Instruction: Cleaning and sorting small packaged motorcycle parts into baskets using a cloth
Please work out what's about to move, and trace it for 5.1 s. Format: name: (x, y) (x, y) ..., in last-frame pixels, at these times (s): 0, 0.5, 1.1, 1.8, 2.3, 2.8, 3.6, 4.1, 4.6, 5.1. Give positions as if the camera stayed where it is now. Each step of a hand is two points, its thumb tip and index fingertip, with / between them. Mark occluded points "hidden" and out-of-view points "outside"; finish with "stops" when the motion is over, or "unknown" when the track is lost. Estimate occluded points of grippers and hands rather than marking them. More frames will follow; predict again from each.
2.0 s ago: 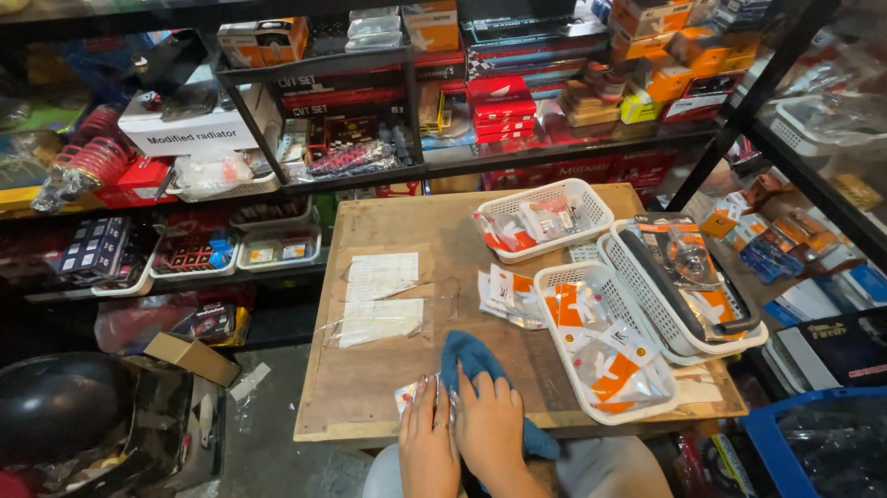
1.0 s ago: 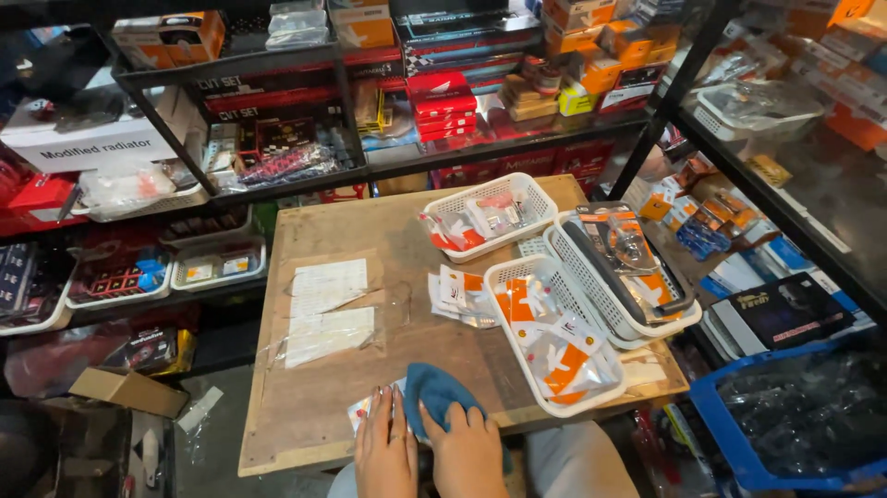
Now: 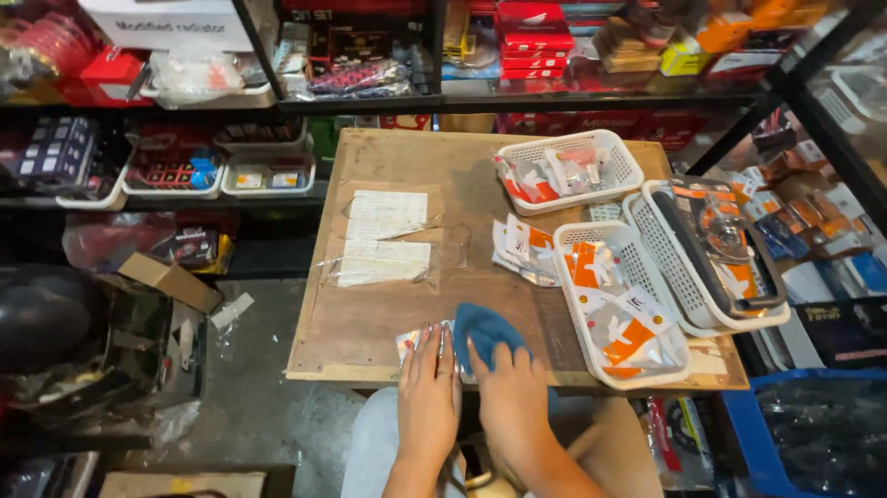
blue cloth: (485, 333) (485, 319) (476, 322) (477, 319) (482, 316) (477, 320) (482, 315) (482, 315) (482, 319) (505, 320)
right hand: (484, 376)/(474, 342) (480, 355)/(471, 315) (476, 360)/(459, 322) (479, 356)/(464, 318) (474, 352)/(468, 314) (469, 357)/(463, 324) (465, 349)/(469, 316) (462, 363)/(471, 324) (464, 359)/(473, 323) (506, 352)/(504, 329)

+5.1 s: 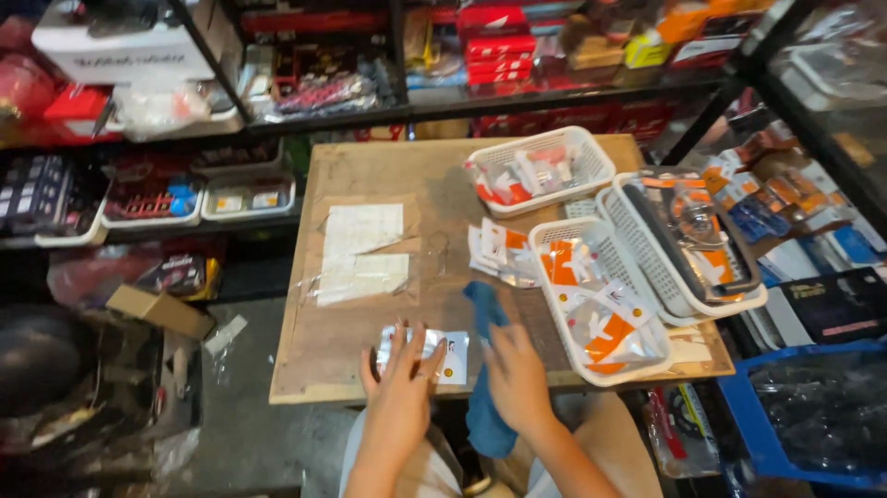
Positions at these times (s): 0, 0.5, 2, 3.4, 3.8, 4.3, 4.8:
blue cloth: (485, 325) (493, 343) (464, 335) (480, 321) (525, 403) (585, 412) (585, 412)
orange and white parts packet: (423, 354) (415, 354) (414, 346) (416, 357) (417, 356) (434, 369) (460, 314)
left hand: (428, 388)/(442, 347) (478, 421)/(460, 369) (453, 424)/(463, 388) (453, 425)/(450, 377) (445, 378)/(445, 329) (434, 373)/(437, 336) (457, 292)/(437, 267)
right hand: (488, 357)/(485, 334) (502, 362)/(497, 349) (484, 373)/(455, 340) (484, 362)/(476, 325) (540, 446)/(556, 395) (601, 400)/(607, 359) (607, 387)/(601, 370)

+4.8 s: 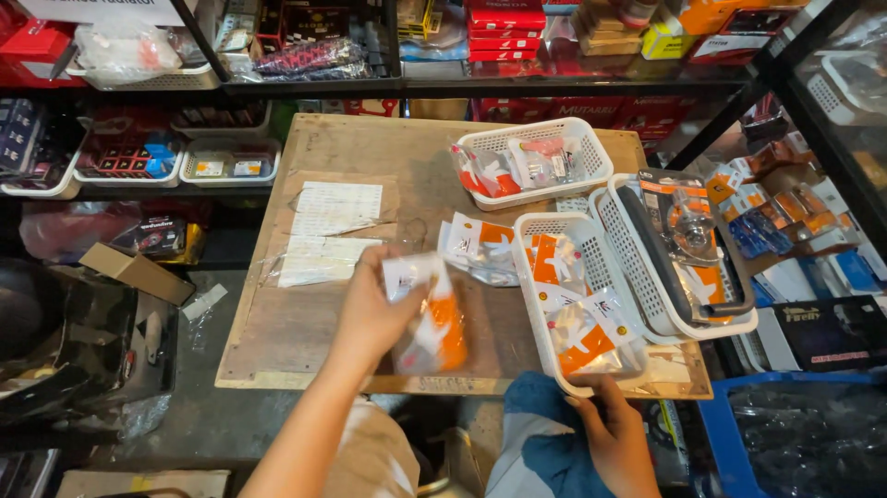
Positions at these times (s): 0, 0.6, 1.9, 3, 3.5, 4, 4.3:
blue cloth: (546, 429) (546, 429) (507, 427) (420, 327) stops
orange and white parts packet: (424, 313) (479, 234) stops
orange and white parts packet: (590, 336) (590, 336) (590, 336) (575, 332) (577, 329) (585, 334) (554, 288)
left hand: (422, 289)/(405, 259) (460, 222)/(435, 208) (399, 401)/(390, 378) (558, 359)/(534, 305) (551, 347)/(534, 316) (568, 342)/(541, 327) (537, 326)/(522, 318)
right hand: (576, 403)/(572, 384) (599, 401)/(597, 381) (541, 440)/(568, 406) (437, 433)/(438, 402) unknown

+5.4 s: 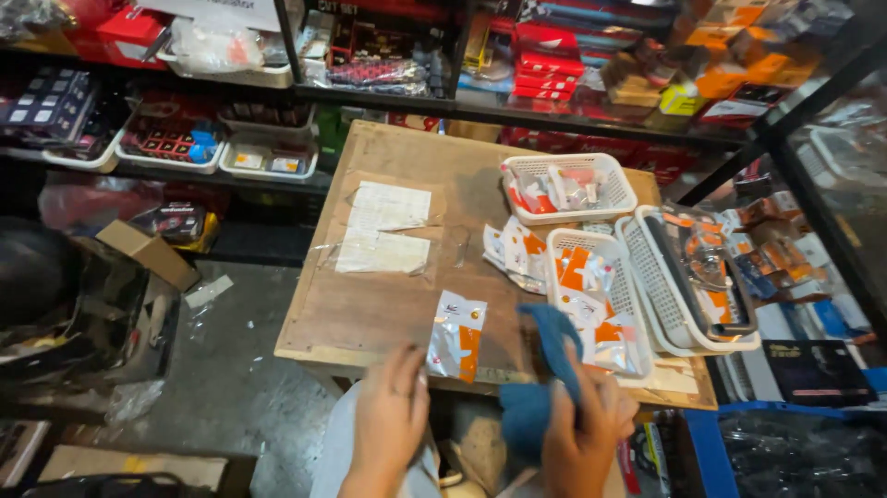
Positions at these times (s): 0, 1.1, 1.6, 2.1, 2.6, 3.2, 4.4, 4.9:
blue cloth: (552, 353) (475, 359) (467, 333) (472, 345) (468, 342) (481, 359) (487, 337) (488, 342)
left hand: (423, 385)/(420, 353) (438, 404)/(434, 387) (436, 409)/(433, 392) (436, 402)/(432, 390) (434, 402)/(429, 390) (441, 406)/(430, 387) (436, 402)/(429, 381) (437, 403)/(433, 380)
right hand: (555, 393)/(560, 357) (472, 392)/(458, 356) (476, 369)/(460, 337) (478, 377)/(460, 354) (478, 378)/(461, 359) (496, 390)/(472, 373) (487, 362)/(476, 337) (487, 378)/(476, 340)

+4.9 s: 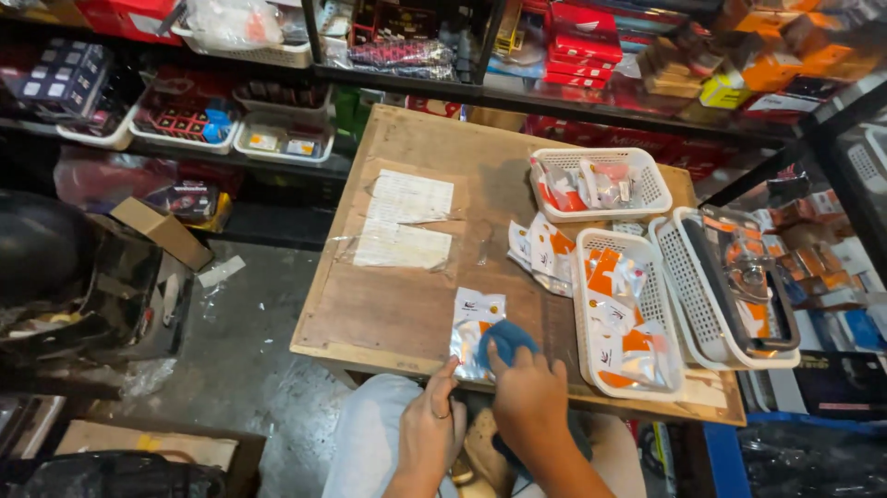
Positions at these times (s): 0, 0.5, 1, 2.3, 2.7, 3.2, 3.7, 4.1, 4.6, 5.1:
blue cloth: (507, 343) (482, 319) (469, 341) (485, 367) (505, 334) (510, 344) (518, 355) (514, 345) (515, 333) (512, 361)
left hand: (453, 405)/(450, 383) (455, 408)/(450, 392) (454, 405)/(452, 380) (459, 341)/(447, 304) (467, 353)/(451, 309) (467, 353)/(451, 312) (468, 353)/(455, 318) (468, 351)/(466, 325) (471, 349)/(470, 325) (466, 338)/(469, 316)
right hand: (505, 380)/(494, 341) (482, 357)/(468, 321) (477, 380)/(454, 339) (492, 420)/(472, 365) (505, 370)/(497, 331) (508, 383)/(500, 339) (511, 389)/(508, 345) (507, 381)/(504, 338) (509, 368)/(507, 326) (505, 401)/(504, 353)

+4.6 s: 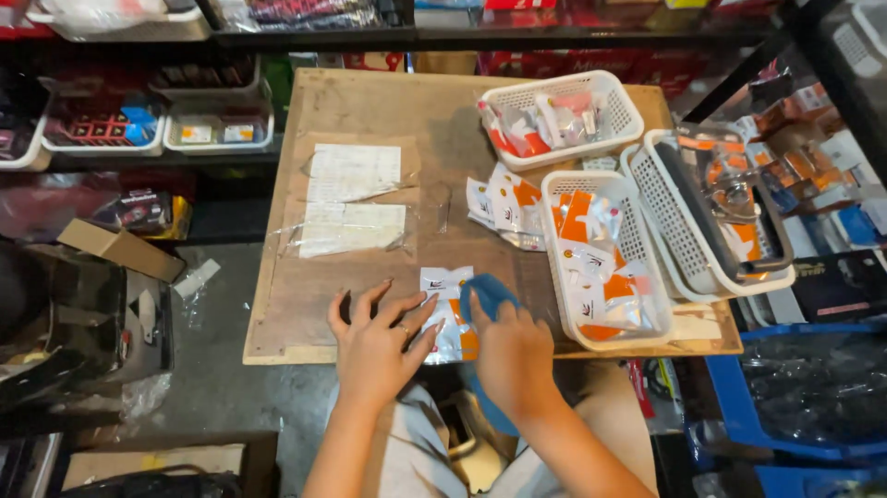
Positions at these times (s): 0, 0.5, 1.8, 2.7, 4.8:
blue cloth: (488, 299) (489, 330) (489, 294) (475, 307) (507, 308)
right hand: (486, 337)/(478, 293) (486, 373)/(478, 323) (488, 335)/(477, 290) (483, 345)/(468, 304) (489, 323)/(491, 316)

